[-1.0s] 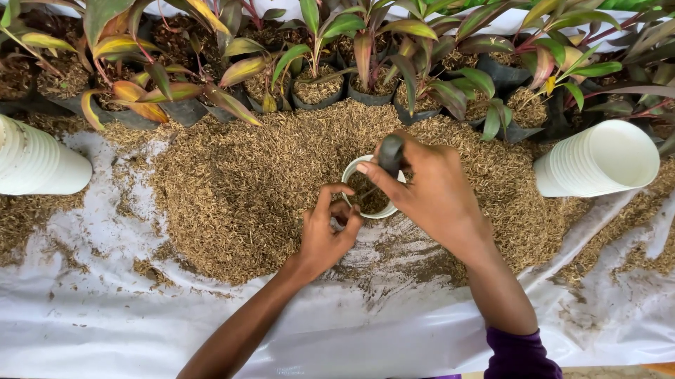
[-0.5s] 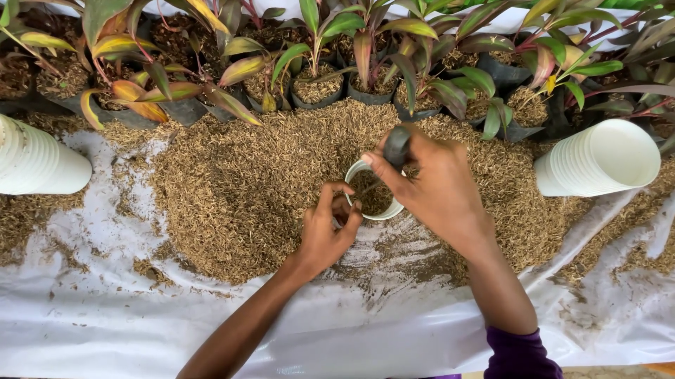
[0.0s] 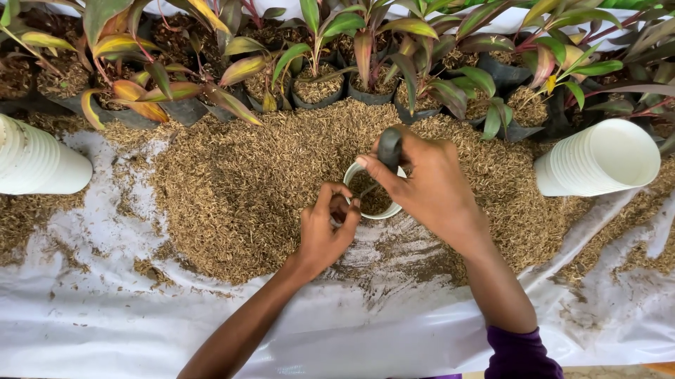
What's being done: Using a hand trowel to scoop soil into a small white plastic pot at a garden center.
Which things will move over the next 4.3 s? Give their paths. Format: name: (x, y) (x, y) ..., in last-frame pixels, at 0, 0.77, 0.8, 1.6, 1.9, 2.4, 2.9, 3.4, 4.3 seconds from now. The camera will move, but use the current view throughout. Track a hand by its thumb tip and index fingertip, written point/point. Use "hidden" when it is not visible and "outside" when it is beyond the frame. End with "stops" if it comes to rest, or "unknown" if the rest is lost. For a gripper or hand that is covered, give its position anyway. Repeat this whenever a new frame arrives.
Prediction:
black hand trowel: (386, 164) (397, 168) (400, 167) (388, 159) (397, 166) (399, 164) (398, 153) (390, 154) (394, 163)
left hand: (350, 207)/(351, 198) (385, 220)/(353, 167) stops
right hand: (366, 161)/(376, 160) (383, 163)/(384, 160) (386, 162)/(386, 160) (361, 165)/(377, 155) (368, 165)/(388, 163) (371, 149)/(391, 152) (376, 134)/(392, 144) (363, 142)/(380, 152) (362, 150)/(383, 155)

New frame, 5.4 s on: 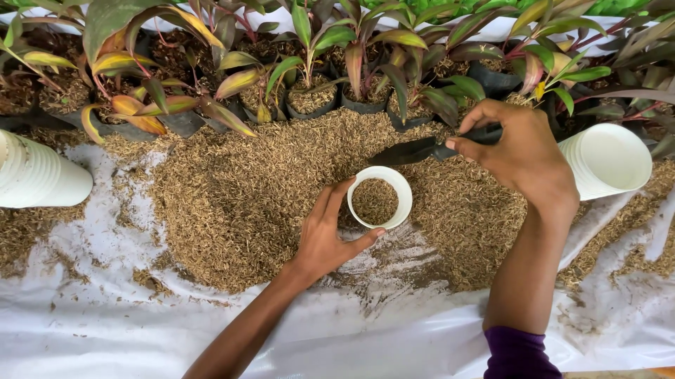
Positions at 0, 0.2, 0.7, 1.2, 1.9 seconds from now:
black hand trowel: (438, 148) (432, 163) (441, 172) (442, 171) (438, 164)
right hand: (450, 145)/(459, 136) (455, 178)/(445, 154) (459, 180)/(447, 175) (453, 179)/(441, 164) (451, 176)/(438, 157)

